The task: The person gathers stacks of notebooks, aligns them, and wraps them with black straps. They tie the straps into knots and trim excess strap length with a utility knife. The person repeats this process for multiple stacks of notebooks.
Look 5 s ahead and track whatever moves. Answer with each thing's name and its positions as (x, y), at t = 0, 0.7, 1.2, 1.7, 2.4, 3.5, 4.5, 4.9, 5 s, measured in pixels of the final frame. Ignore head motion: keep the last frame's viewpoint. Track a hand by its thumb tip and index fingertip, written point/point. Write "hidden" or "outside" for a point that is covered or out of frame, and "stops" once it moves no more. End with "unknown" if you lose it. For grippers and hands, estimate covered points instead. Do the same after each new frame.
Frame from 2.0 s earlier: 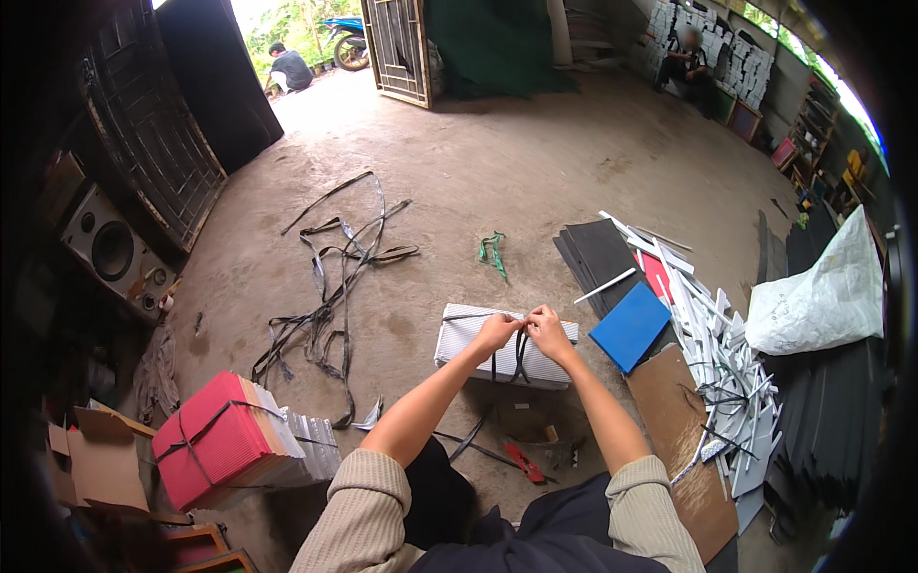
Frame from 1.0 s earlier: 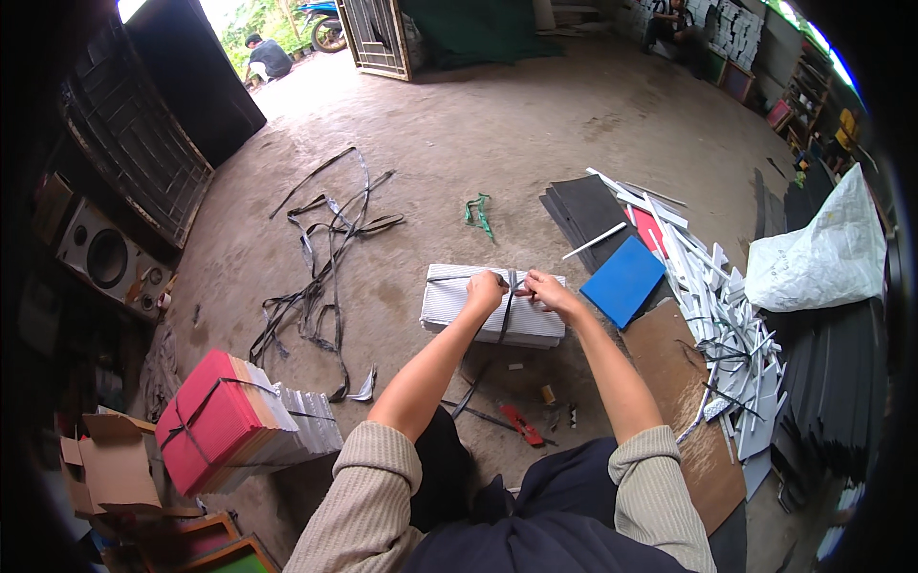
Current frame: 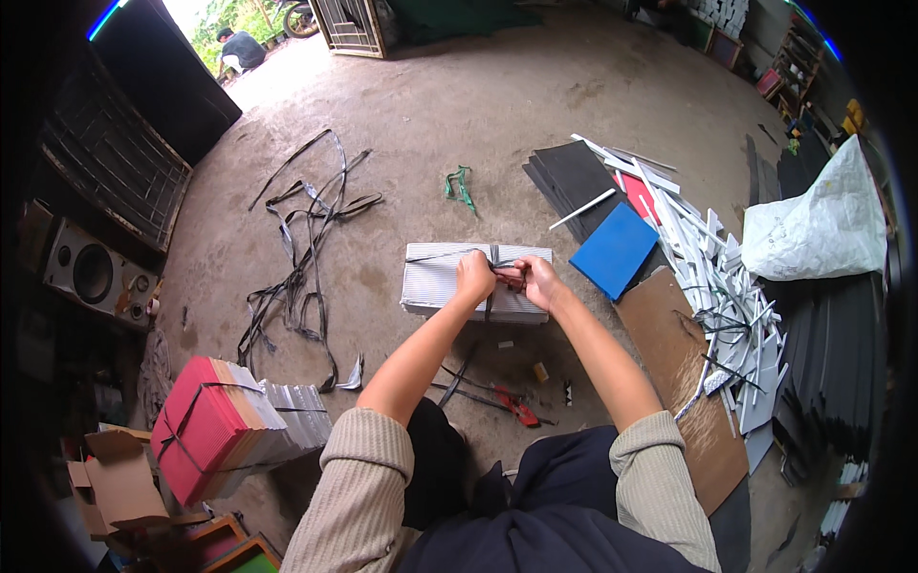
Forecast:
left hand: (491, 274)/(481, 268) (494, 269)/(485, 270) (499, 270)/(488, 273) (517, 250)/(520, 259) (490, 228)/(484, 238) (419, 220)/(398, 225) (461, 268)/(456, 246) (493, 317)/(479, 294) (493, 321)/(484, 300)
right hand: (518, 257)/(517, 266) (496, 280)/(501, 272) (524, 252)/(523, 263) (528, 246)/(524, 255) (540, 239)/(537, 253) (540, 258)/(533, 269) stops

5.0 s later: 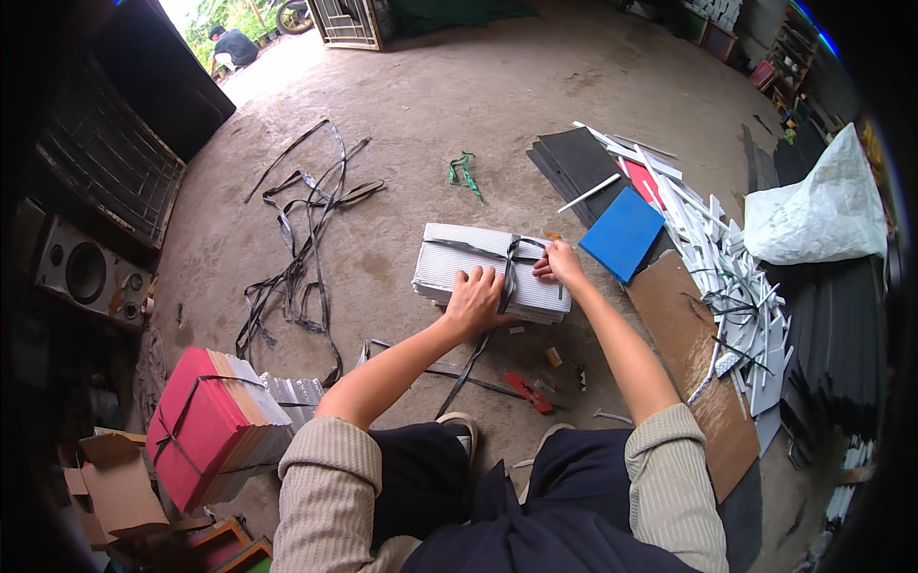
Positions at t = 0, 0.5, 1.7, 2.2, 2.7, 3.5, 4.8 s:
left hand: (507, 303)/(496, 281) (495, 256)/(498, 249) (499, 250)/(502, 234) (500, 244)/(496, 236) (490, 294)/(478, 301) (487, 276)/(487, 299) (488, 256)/(497, 272)
right hand: (547, 243)/(542, 253) (519, 247)/(511, 247) (526, 239)/(526, 232) (523, 233)/(528, 239) (533, 195)/(531, 209) (540, 194)/(530, 212) (505, 259)/(499, 252)

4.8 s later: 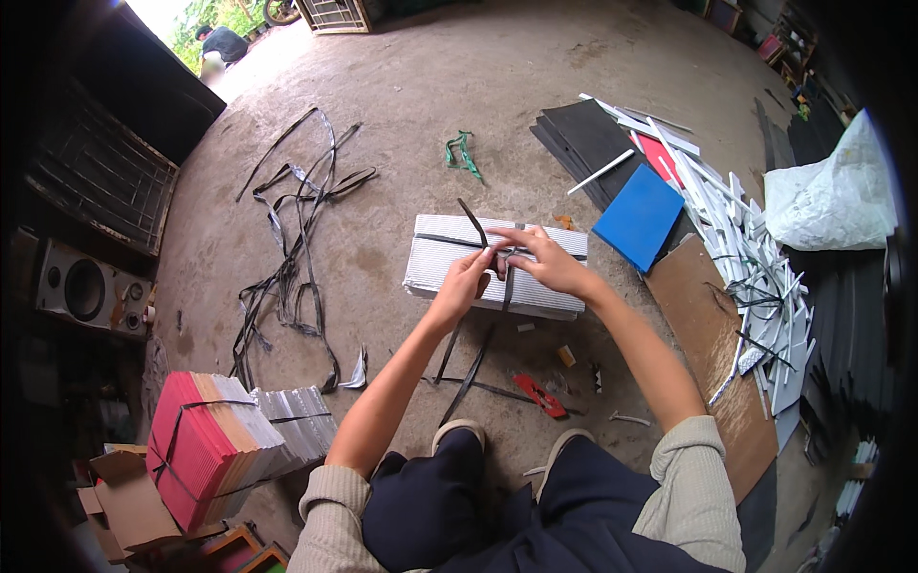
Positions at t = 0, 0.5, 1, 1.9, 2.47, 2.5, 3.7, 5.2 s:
black binding strap: (508, 255) (501, 259) (499, 252) (497, 247) (512, 249) (510, 250) (511, 252) (515, 237)
left hand: (490, 252)/(502, 270) (482, 255)/(494, 273) (485, 262)/(486, 260) (479, 232)/(488, 239) (482, 273)/(481, 296) (481, 278)/(482, 301) (473, 280)/(458, 272) (515, 263)/(505, 261)
right hand: (510, 255)/(504, 247) (500, 263)/(489, 251) (502, 250)/(498, 240) (493, 253)/(486, 236) (539, 176)/(533, 187) (536, 174)/(531, 186) (586, 226)/(577, 237) (527, 368)/(526, 358)

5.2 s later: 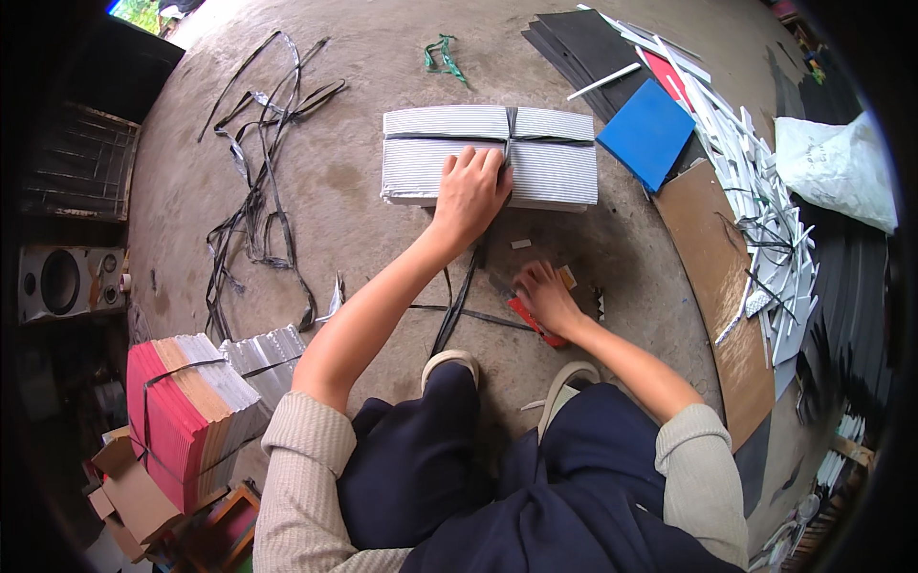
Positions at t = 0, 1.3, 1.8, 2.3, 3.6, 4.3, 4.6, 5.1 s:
red utility knife: (535, 319) (507, 174) (527, 237) (560, 276) stops
black strap scraps: (458, 309) (458, 309) (458, 309) (451, 314) (807, 214) (759, 277) (753, 267) (753, 267)
left hand: (511, 171)/(499, 168) (487, 149)/(475, 162) (368, 162)/(386, 174) (451, 323)/(434, 291) (844, 179)/(832, 168) (772, 260)/(764, 223) (742, 229)/(728, 189) (459, 138)/(453, 118)
right hand: (523, 291)/(522, 280) (503, 176)/(517, 179) (528, 245)/(537, 237) (501, 322)/(509, 300) (833, 254)/(820, 259) (779, 284)/(784, 285) (779, 249)/(792, 240) (543, 148)/(542, 124)

